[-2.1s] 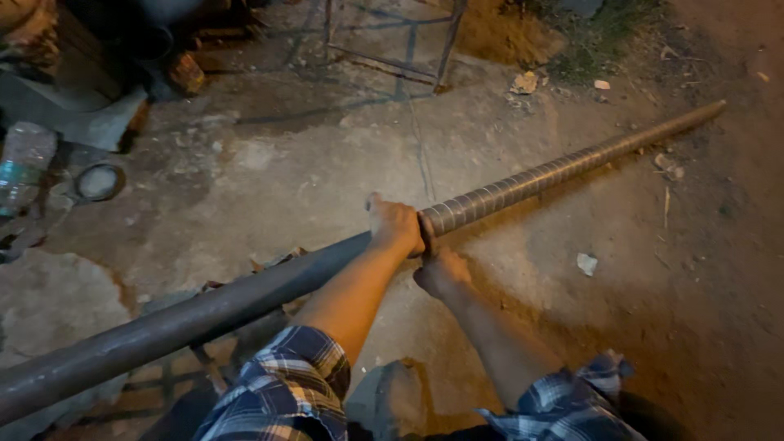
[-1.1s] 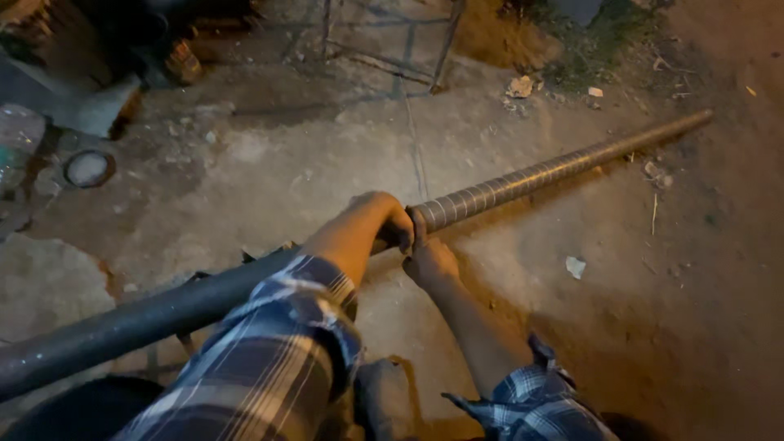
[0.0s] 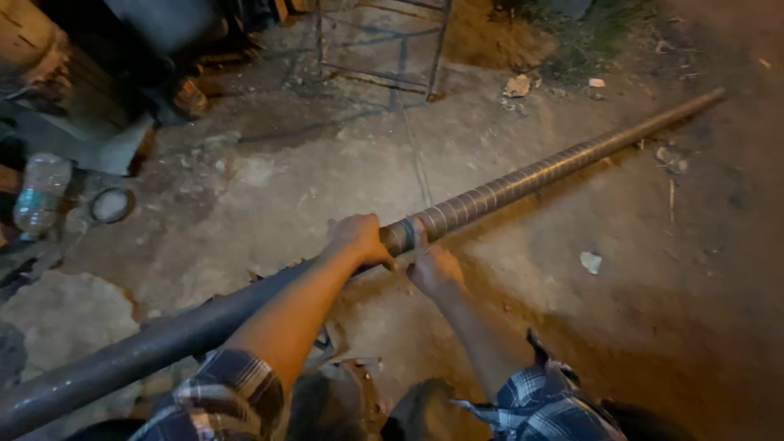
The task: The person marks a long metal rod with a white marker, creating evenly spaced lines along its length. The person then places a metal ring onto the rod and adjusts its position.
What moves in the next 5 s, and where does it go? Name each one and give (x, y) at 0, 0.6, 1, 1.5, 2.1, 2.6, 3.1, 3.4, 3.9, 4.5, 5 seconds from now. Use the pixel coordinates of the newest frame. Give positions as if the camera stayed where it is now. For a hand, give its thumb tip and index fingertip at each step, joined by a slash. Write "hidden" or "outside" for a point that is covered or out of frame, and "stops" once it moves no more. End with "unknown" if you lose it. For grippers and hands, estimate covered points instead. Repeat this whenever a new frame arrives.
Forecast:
metal ring: (418, 234) (415, 233) (439, 231) (525, 243) hidden hidden hidden hidden hidden hidden hidden
right hand: (414, 269)/(419, 215) (411, 266)/(418, 212) (412, 251)/(440, 202) (484, 272)/(503, 215) outside/(386, 412) outside/(391, 411) stops

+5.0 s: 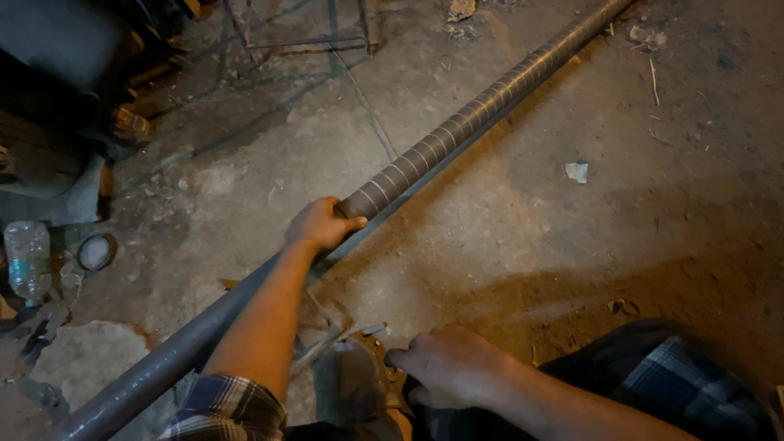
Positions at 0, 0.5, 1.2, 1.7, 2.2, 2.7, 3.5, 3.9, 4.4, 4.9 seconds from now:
long metal rod with white marks: (350, 208) (351, 208) (356, 210) (356, 209) (356, 208) (359, 208) (332, 242) stops
small white chalk marker: hidden hidden hidden hidden hidden hidden (390, 325) (381, 319) (383, 314) (391, 301)
left hand: (365, 224)/(342, 207) (362, 222)/(342, 212) (336, 253)/(321, 231) (343, 250)/(325, 217) (337, 245)/(333, 241) (343, 243)/(338, 241) (387, 343)/(381, 323) (377, 330)/(380, 327) (378, 323)/(379, 321) (378, 314)/(382, 310)
right hand: (416, 402)/(397, 365) (416, 400)/(397, 365) (418, 405)/(401, 368) (409, 404)/(396, 368) (413, 380)/(394, 368) (420, 366)/(405, 362) (392, 326)/(386, 317) (385, 324)/(385, 313) (388, 316)/(385, 307) (400, 304)/(396, 293)

